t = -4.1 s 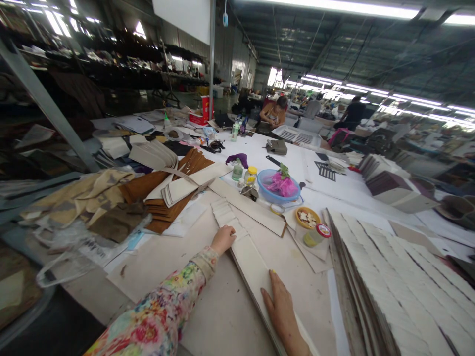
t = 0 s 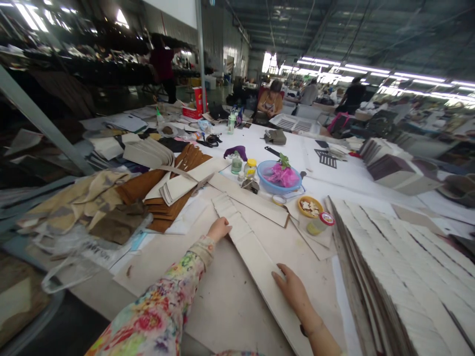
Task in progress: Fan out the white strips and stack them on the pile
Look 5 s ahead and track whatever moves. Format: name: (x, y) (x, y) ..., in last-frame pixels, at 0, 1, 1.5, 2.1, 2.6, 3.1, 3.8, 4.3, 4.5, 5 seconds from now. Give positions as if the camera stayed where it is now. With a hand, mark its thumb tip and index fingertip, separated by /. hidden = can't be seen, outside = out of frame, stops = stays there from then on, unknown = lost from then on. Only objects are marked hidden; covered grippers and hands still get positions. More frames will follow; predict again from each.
bunch of white strips: (263, 277) (263, 271) (261, 272) (258, 266) (253, 260) (253, 257) (253, 265) (258, 271) (257, 269) (254, 265)
left hand: (230, 227)/(228, 225) (237, 232)/(239, 229) (230, 226)/(232, 227) (229, 223)/(229, 219) (228, 219)/(229, 218) (236, 232)/(240, 228) (228, 222)/(229, 222) (227, 229)/(227, 218) (226, 226)/(227, 219) (230, 219)/(229, 215)
right hand: (276, 274)/(277, 265) (279, 277)/(271, 255) (275, 273)/(276, 272) (271, 268)/(272, 269) (271, 268)/(272, 268) (273, 270)/(273, 260) (269, 270)/(265, 260) (271, 275)/(270, 261) stops

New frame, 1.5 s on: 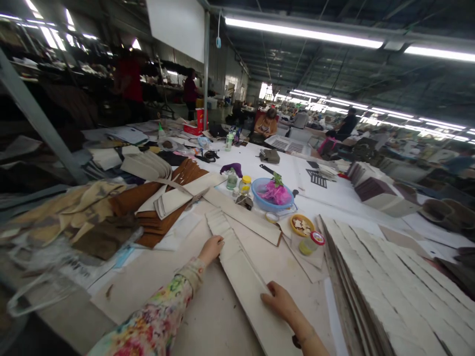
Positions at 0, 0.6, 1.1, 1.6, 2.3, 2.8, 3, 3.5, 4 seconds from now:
bunch of white strips: (252, 295) (249, 288) (244, 280) (244, 277) (244, 286) (249, 293) (248, 291) (245, 286) (247, 276)
left hand: (223, 243)/(224, 244) (221, 240)/(221, 236) (221, 236)/(222, 235) (229, 249)/(232, 245) (221, 239)/(222, 239) (220, 246)/(220, 235) (219, 243)/(220, 235) (223, 235)/(222, 232) (248, 276)/(253, 273)
right hand: (266, 295)/(267, 294) (262, 289)/(263, 291) (263, 289)/(263, 289) (264, 291)/(265, 281) (260, 292)/(256, 280) (262, 297)/(261, 282) (260, 294)/(260, 278) (263, 294)/(262, 280) (266, 291)/(266, 275)

